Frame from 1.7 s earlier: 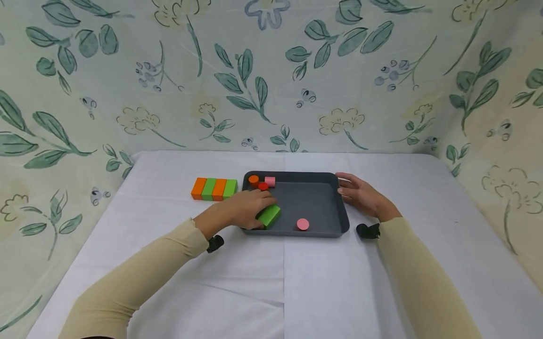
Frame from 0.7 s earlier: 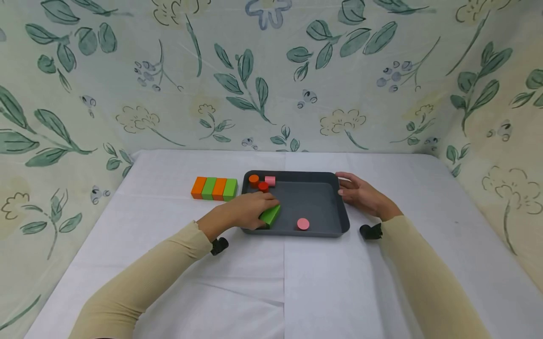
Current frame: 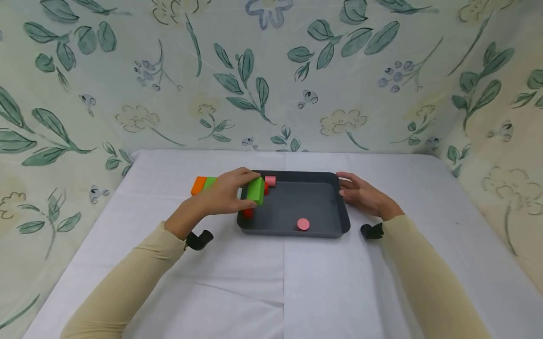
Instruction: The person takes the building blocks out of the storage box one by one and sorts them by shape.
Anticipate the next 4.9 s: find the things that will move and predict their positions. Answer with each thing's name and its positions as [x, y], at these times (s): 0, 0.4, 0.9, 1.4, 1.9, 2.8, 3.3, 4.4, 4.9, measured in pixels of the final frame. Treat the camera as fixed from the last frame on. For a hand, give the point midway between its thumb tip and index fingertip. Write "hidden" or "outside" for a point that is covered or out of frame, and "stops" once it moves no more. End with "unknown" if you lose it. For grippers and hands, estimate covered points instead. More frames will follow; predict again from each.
green rectangular block: [255, 191] [230, 196] [189, 191] [174, 186] [180, 185] [186, 186] stops
left hand: [263, 192] [239, 195] [198, 189] [181, 183] [186, 184] [195, 186] [195, 186] [199, 176] [232, 173]

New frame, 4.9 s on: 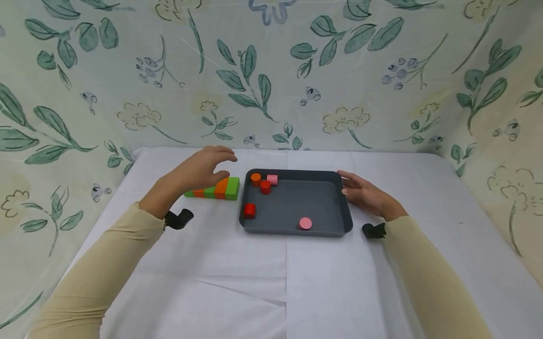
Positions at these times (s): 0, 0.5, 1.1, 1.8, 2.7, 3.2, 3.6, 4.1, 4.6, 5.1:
red cylinder block: [266, 187] [266, 187] [266, 187] [267, 189] [266, 186] [262, 181] [254, 179] [223, 186] [215, 194] [224, 207]
left hand: [236, 170] [268, 177] [270, 186] [273, 190] [273, 184] [268, 183] [261, 181] [230, 187] [222, 196] [230, 208]

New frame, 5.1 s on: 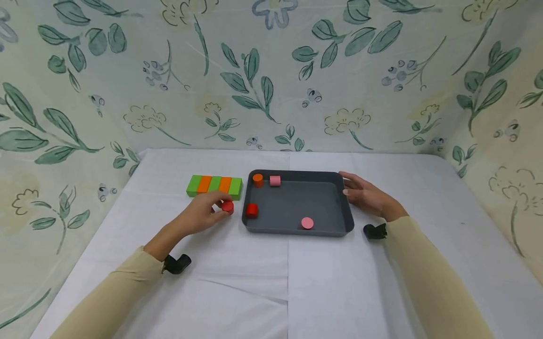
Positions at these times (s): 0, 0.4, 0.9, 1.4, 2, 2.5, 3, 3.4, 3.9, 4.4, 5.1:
left hand: [233, 208] [236, 208] [236, 206] [237, 207] [237, 207] [234, 203] [233, 200] [243, 202] [257, 209] [259, 212] [268, 212]

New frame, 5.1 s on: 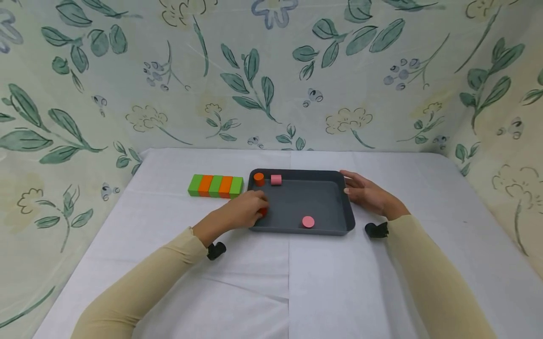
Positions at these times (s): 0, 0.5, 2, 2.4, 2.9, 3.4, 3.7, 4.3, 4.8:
red cylinder block: [263, 211] [269, 212] [270, 202] [269, 199] [238, 192] [213, 199] [214, 204] [219, 207] [221, 207]
left hand: [269, 213] [275, 215] [277, 205] [275, 202] [243, 194] [218, 198] [219, 203] [222, 206] [224, 207]

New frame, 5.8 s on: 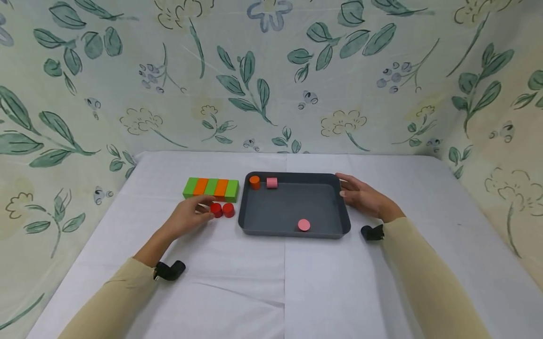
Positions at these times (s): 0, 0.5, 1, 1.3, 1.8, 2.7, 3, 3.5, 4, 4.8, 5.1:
pink cylinder block: [304, 224] [304, 224] [304, 224] [304, 224] [304, 224] [304, 224] [304, 224] [304, 224] [302, 215] [278, 196] [251, 197]
left hand: [217, 207] [230, 199] [281, 210] [304, 219] [309, 224] [309, 227] [309, 227] [310, 227] [308, 218] [285, 202] [258, 201]

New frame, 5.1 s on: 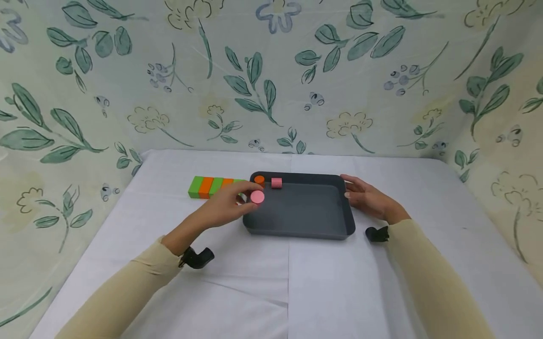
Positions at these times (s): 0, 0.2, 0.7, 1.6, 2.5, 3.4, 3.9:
pink cylinder block: [257, 197] [233, 200] [203, 197] [199, 205] [207, 209] stops
left hand: [263, 201] [240, 202] [209, 200] [206, 206] [214, 208] [216, 209] [212, 207]

